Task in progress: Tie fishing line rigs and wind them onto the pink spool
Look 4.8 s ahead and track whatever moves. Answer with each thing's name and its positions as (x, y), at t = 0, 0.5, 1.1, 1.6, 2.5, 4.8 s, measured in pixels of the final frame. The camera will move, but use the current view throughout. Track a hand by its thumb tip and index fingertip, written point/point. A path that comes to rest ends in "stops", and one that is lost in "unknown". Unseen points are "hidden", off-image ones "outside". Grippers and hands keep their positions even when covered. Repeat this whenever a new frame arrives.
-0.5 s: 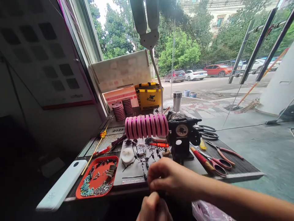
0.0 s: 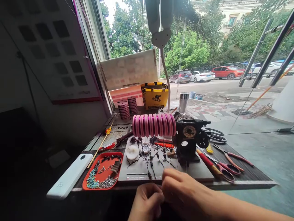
thin clear fishing line: hidden (172, 193) hidden hidden hidden (175, 187)
left hand: (166, 195)/(164, 202) (167, 195)/(167, 201) (160, 189)/(165, 196) (166, 192)/(167, 201) (158, 193)/(168, 198) (170, 199)/(172, 207)
right hand: (168, 197)/(169, 203) (174, 219)/outside (162, 189)/(162, 190) (163, 200)/(169, 211) (172, 190)/(169, 193) (173, 196)/(171, 202)

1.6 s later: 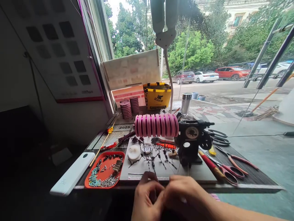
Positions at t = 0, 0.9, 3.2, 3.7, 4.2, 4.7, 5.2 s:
thin clear fishing line: hidden hidden (177, 187) (178, 185) (178, 188) (177, 189) (160, 185)
left hand: (168, 192)/(168, 201) (160, 192)/(169, 198) (171, 199)/(174, 207) unknown
right hand: (165, 199)/(171, 211) (173, 190)/(170, 193) (175, 197)/(173, 202) (186, 198)/(177, 195) (187, 208)/(188, 215) (189, 206)/(195, 220) (165, 184)/(171, 196)

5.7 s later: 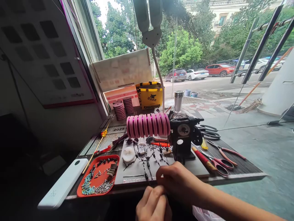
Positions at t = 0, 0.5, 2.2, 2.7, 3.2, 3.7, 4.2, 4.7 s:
thin clear fishing line: hidden hidden (161, 192) (164, 190) (164, 195) (164, 196) (169, 195) (171, 195)
left hand: (159, 194)/(171, 199) (165, 195)/(166, 205) (160, 193)/(167, 200) (165, 194)/(170, 199) (165, 201)/(164, 204) (162, 196)/(163, 199) (164, 200)/(166, 205) (164, 205)/(164, 205)
right hand: (160, 179)/(164, 188) (161, 188)/(164, 194) (161, 182)/(164, 186) (164, 189)/(162, 182) (176, 197)/(171, 207) (167, 196)/(172, 203) (178, 211)/outside (172, 216)/outside

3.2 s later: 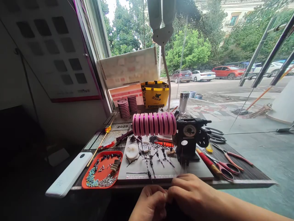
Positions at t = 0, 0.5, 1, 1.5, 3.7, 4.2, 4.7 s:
thin clear fishing line: (167, 193) (167, 194) (172, 193) (174, 193) (171, 187) (174, 189) (162, 183)
right hand: (179, 195)/(174, 205) (170, 193)/(175, 201) (181, 210)/outside (174, 214)/outside (182, 210)/(183, 219) unknown

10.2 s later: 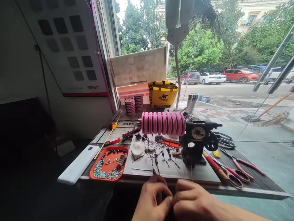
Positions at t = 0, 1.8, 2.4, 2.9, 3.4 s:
thin clear fishing line: (175, 195) (165, 181) (182, 183) (163, 184) (182, 183)
left hand: (175, 199)/(173, 207) (169, 193)/(174, 200) (172, 197)/(172, 202) (163, 193)/(174, 196) (169, 200)/(169, 200)
right hand: (177, 213)/outside (168, 187)/(167, 187) (180, 219)/outside (160, 180)/(164, 183) outside/(174, 219)

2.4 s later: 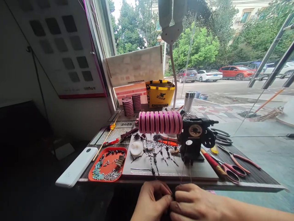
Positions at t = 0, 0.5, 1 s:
thin clear fishing line: (181, 182) (162, 183) (180, 181)
left hand: (171, 196)/(171, 201) (162, 192)/(173, 195) (168, 199)/(168, 199)
right hand: (178, 217)/(174, 220) (157, 179)/(162, 183) outside/(173, 217)

